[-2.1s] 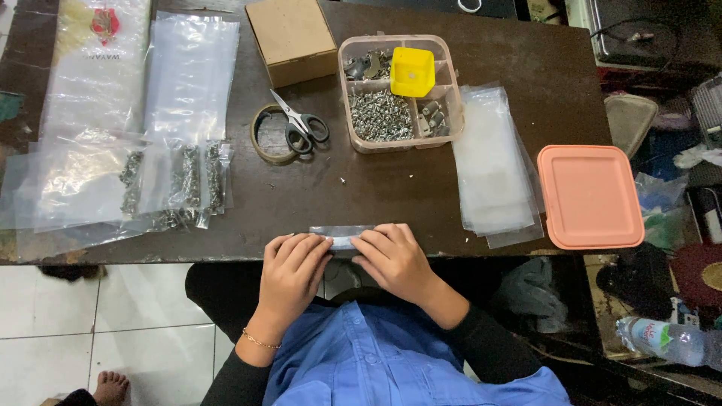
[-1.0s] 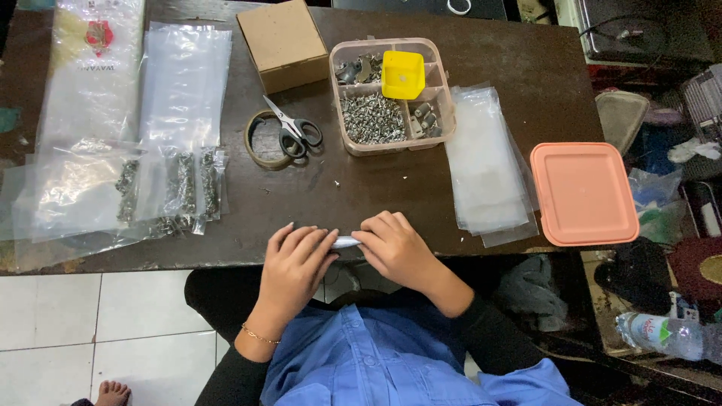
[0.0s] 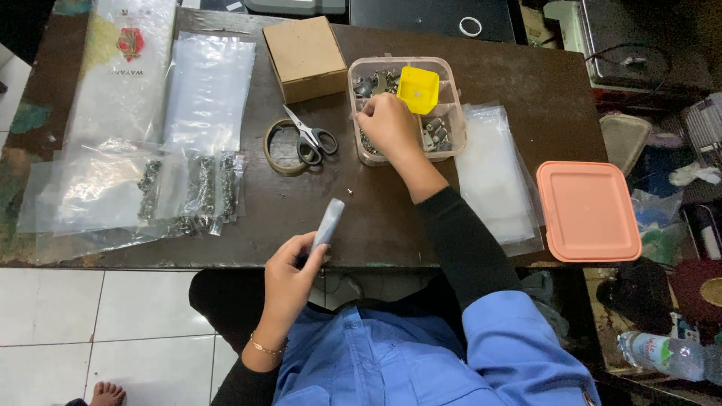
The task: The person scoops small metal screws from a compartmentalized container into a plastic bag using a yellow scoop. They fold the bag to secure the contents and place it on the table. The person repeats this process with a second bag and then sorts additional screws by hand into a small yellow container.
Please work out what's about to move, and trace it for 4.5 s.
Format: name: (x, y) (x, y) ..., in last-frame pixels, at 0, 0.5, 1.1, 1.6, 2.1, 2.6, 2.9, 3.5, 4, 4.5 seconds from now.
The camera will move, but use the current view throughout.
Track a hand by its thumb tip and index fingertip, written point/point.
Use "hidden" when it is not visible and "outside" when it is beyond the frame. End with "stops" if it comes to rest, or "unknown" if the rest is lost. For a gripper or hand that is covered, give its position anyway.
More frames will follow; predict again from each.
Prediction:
rolled clear plastic bag of screws: (326, 227) (325, 211) (332, 200) (333, 199) (338, 202) (345, 212) (355, 226) (358, 222) (355, 223) (313, 212)
left hand: (323, 247)/(321, 237) (328, 233)/(326, 225) (335, 223)/(332, 213) (337, 220)/(333, 209) (335, 222)/(333, 209) (344, 237)/(333, 216) (347, 242)/(336, 223) (355, 249)/(357, 229) (352, 254)/(357, 227) (308, 231)/(306, 211)
right hand: (362, 116)/(363, 119) (347, 113)/(348, 115) (338, 209)/(342, 213) (338, 208)/(342, 212) (333, 213)/(345, 210) (350, 217)/(352, 201) (352, 233)/(358, 177) (366, 200)/(369, 178) (362, 202)/(363, 182) (342, 209)/(344, 186)

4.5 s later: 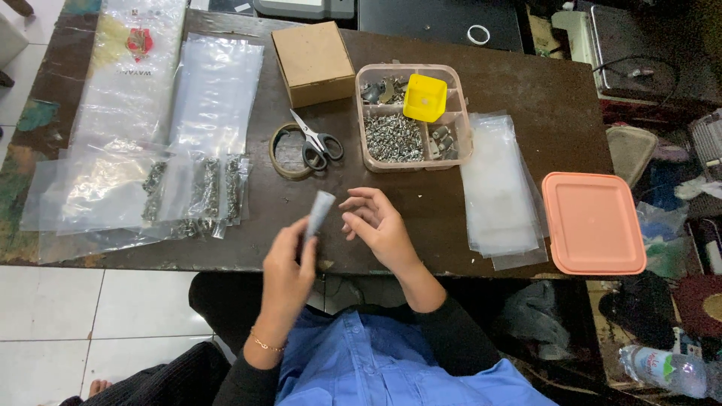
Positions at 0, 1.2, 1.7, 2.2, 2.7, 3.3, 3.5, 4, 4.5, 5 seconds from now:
rolled clear plastic bag of screws: (317, 219) (262, 187) (260, 194) stops
clear plastic bag of screws: (107, 189) (107, 189) (107, 189) (107, 189) (107, 189) (101, 193) (96, 193) (93, 193) (91, 189) (111, 160)
left hand: (312, 238)/(310, 218) (268, 206)/(261, 197) (171, 236)/(162, 213) (174, 207)/(175, 198) (173, 209)/(178, 191) (153, 215)/(144, 201) (140, 211)/(141, 206) (37, 213)/outside (10, 201)/(22, 210) (41, 133)/(39, 139)
right hand: (346, 217)/(348, 194) (410, 222)/(402, 223) stops

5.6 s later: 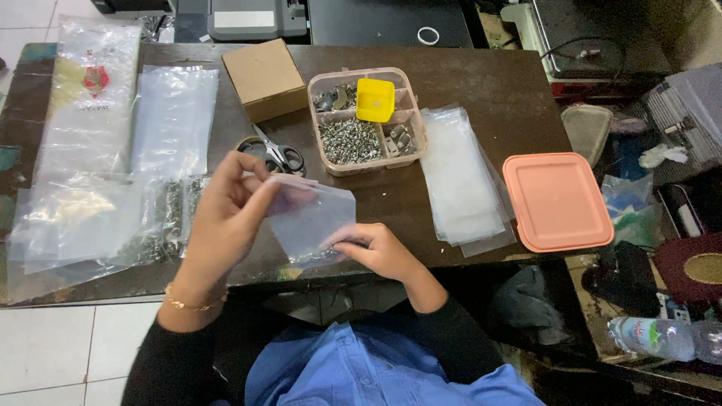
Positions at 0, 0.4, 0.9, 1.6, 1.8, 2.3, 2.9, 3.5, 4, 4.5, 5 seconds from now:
clear plastic bag of screws: (311, 220) (346, 189) (339, 206) (356, 194) (360, 190) (338, 186) (337, 205) (336, 206) (335, 197) (338, 207) (339, 211)
left hand: (275, 184)/(269, 178) (328, 236)/(331, 233) (315, 240)/(325, 235) (322, 171)/(325, 172) (330, 159)/(339, 143) (317, 232)/(315, 230) (318, 239)/(312, 240) (317, 240)/(315, 236) (332, 259)/(337, 240) (339, 273)/(338, 251) (327, 274)/(336, 265)
right hand: (336, 247)/(323, 243) (363, 227)/(354, 222) (365, 232)/(353, 225) (373, 227)/(363, 220) (375, 228)/(365, 219) (358, 227)/(349, 221) (361, 229)/(353, 219) (360, 227)/(357, 211) (352, 250)/(341, 242) (345, 276)/(343, 249) (346, 276)/(349, 251)

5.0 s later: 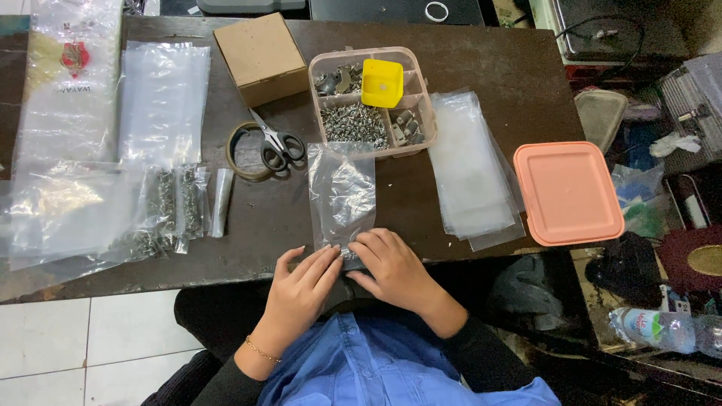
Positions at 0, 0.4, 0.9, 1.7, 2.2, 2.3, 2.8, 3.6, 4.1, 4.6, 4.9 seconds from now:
clear plastic bag of screws: (343, 205) (332, 203) (333, 202) (341, 204) (342, 203) (342, 203) (342, 202) (344, 217) stops
left hand: (330, 271)/(340, 262) (332, 271)/(339, 263) (329, 271)/(333, 263) (319, 254)/(323, 254) (317, 245)/(318, 240) (316, 243)/(314, 230) (321, 255)/(333, 250) (327, 273)/(334, 266) (326, 277)/(335, 265) (325, 254)/(323, 254) (333, 262)/(337, 255)
right hand: (349, 272)/(352, 246) (358, 271)/(355, 248) (371, 262)/(363, 253) (369, 245)/(365, 251) (371, 236)/(366, 243) (372, 234)/(364, 240) (360, 247)/(353, 244) (365, 271)/(359, 259) (371, 269)/(362, 259) (376, 251)/(367, 254) (368, 255)/(356, 253)

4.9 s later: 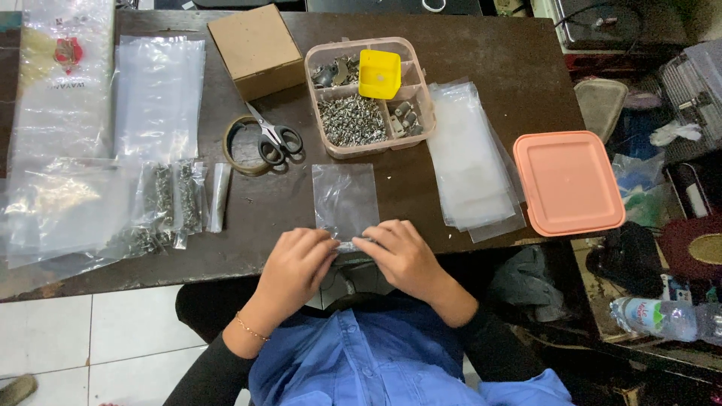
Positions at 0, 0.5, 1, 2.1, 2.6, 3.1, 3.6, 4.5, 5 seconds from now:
clear plastic bag of screws: (345, 211) (346, 220) (352, 224) (350, 220) (352, 226) (353, 229) (352, 224) (356, 234) (353, 233)
right hand: (368, 247)/(356, 245) (366, 262)/(359, 251) (377, 255)/(368, 254) (381, 250)/(365, 241) (373, 260)/(366, 249) (382, 252)/(373, 252) (374, 247)/(363, 243) (376, 247)/(370, 246) (377, 246)/(373, 239)

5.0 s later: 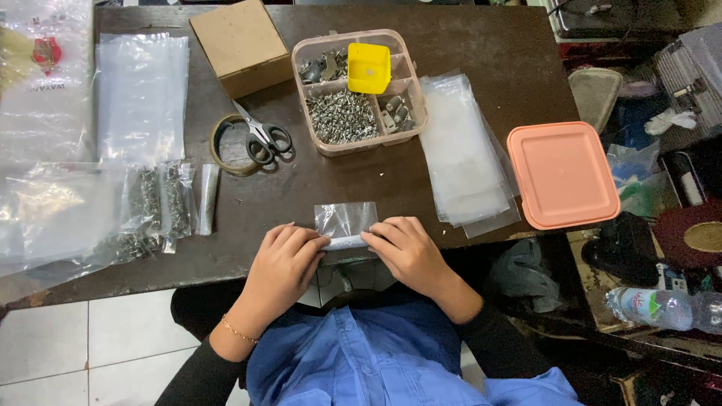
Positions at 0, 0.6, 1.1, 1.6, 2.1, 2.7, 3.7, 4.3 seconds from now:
clear plastic bag of screws: (345, 232) (346, 242) (348, 247) (345, 239) (346, 238) (345, 237) (350, 230) (355, 229)
left hand: (322, 252)/(324, 245) (331, 268)/(337, 255) (329, 266)/(330, 261) (323, 242)/(320, 241) (324, 253)/(324, 249) (328, 255)/(327, 243) (338, 244)/(341, 235) (340, 233)/(343, 224)
right hand: (369, 245)/(365, 238) (360, 264)/(358, 251) (368, 261)/(366, 252) (377, 236)/(369, 238) (372, 245)/(367, 238) (368, 247)/(363, 237) (365, 237)/(358, 230) (368, 228)/(363, 224)

